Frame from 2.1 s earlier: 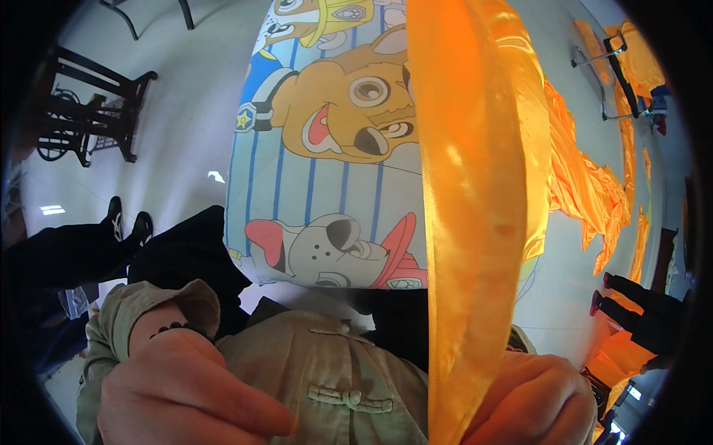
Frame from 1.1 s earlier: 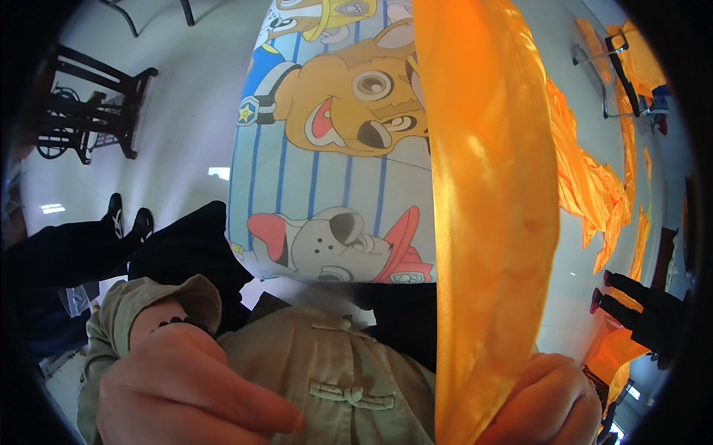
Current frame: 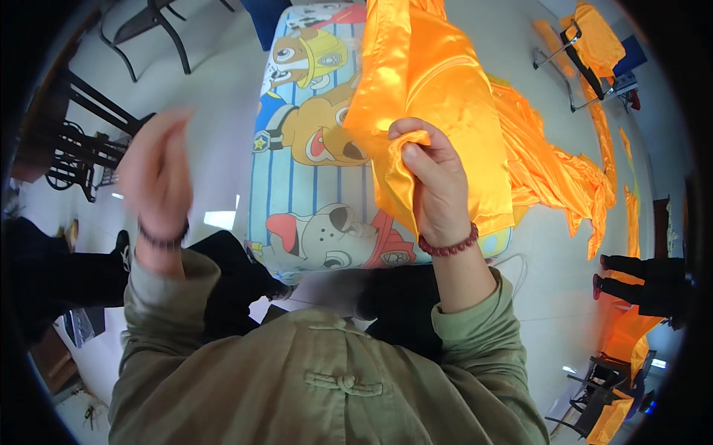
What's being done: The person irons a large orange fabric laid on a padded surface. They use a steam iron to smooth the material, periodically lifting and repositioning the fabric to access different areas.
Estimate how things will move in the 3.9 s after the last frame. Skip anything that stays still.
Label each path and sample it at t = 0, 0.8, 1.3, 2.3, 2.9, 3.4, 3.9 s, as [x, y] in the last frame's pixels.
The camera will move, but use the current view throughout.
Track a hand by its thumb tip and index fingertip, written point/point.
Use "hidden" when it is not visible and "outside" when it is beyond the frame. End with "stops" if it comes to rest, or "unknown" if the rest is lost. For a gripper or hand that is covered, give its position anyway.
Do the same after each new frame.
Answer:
large orange satin fabric: [468, 139] [496, 137] [478, 135] [494, 131] [431, 132] [429, 140] [422, 144]
left hand: [181, 150]/[174, 128] [353, 169]/[357, 154] [284, 209]/[280, 211] [176, 129]/[181, 130] [245, 165]/[242, 164] [256, 198]/[256, 196] [252, 212]/[256, 211]
right hand: [405, 150]/[401, 120] [370, 184]/[402, 110] [350, 204]/[347, 183] [564, 213]/[570, 191] [516, 244]/[515, 229] [521, 255]/[519, 239] [322, 227]/[311, 198]

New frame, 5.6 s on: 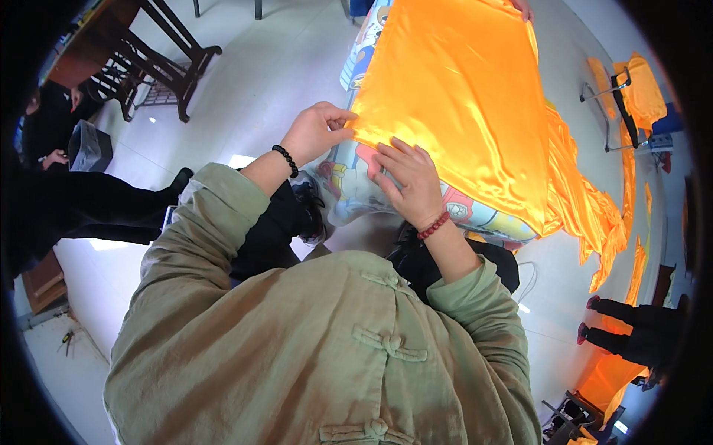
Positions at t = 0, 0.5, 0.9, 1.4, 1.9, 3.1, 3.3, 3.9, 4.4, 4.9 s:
large orange satin fabric: [485, 117] [478, 112] [482, 112] [499, 73] [501, 85] [495, 110] [493, 108] [491, 104] [472, 103] [477, 140]
left hand: [350, 127]/[349, 120] [347, 114]/[344, 112] [356, 101]/[355, 100] [431, 128]/[436, 112] [423, 107]/[428, 109] [495, 168]/[483, 134] [487, 154]/[472, 131] [492, 135]/[480, 130] [314, 7]/[315, 7] [370, 132]/[342, 136]
right hand: [378, 175]/[379, 155] [360, 130]/[355, 112] [371, 117]/[370, 117] [465, 136]/[457, 134] [484, 132]/[491, 129] [529, 134]/[529, 182] [525, 128]/[522, 177] [531, 120]/[521, 164] [407, 159]/[390, 142] [403, 152]/[406, 120]

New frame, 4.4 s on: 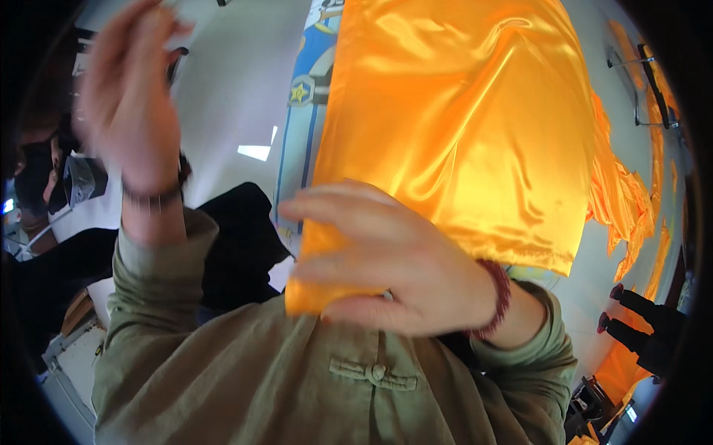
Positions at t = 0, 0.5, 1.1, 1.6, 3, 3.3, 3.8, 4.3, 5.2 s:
large orange satin fabric: [485, 139] [492, 178] [530, 197] [546, 191] [598, 208] [622, 184] [597, 195] [552, 159] [542, 182]
left hand: [148, 38]/[166, 26] [329, 164]/[298, 166] [291, 167]/[288, 170] [273, 173]/[268, 145] outside outside outside [238, 50]/[266, 29] [215, 160]/[226, 147]
right hand: [338, 290]/[306, 264] [376, 194]/[374, 148] [373, 240]/[419, 183] [504, 224]/[551, 214] [576, 244]/[578, 236] [636, 319]/[641, 316] [624, 358]/[632, 350] [577, 293]/[579, 287] [538, 284]/[541, 278]

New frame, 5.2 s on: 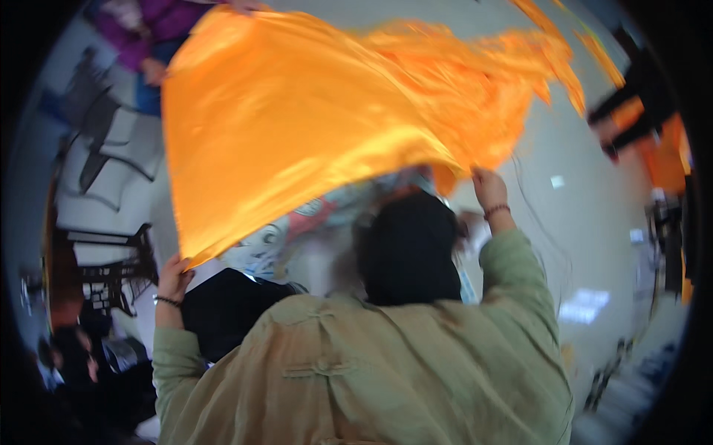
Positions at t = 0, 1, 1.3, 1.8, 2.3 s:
large orange satin fabric: [340, 117] [341, 121] [339, 119] [335, 115] [305, 164]
white and purple steam iron: [470, 230] [475, 224] [472, 235] [462, 103] [282, 128]
left hand: [188, 260]/[191, 252] [168, 272]/[169, 268] [150, 273]/[151, 272] [158, 264]/[160, 261] [162, 270]/[165, 267]
right hand: [474, 175]/[474, 169] [471, 234]/[479, 238] [481, 228]/[482, 228] [473, 117]/[483, 89] [273, 109]/[267, 106]

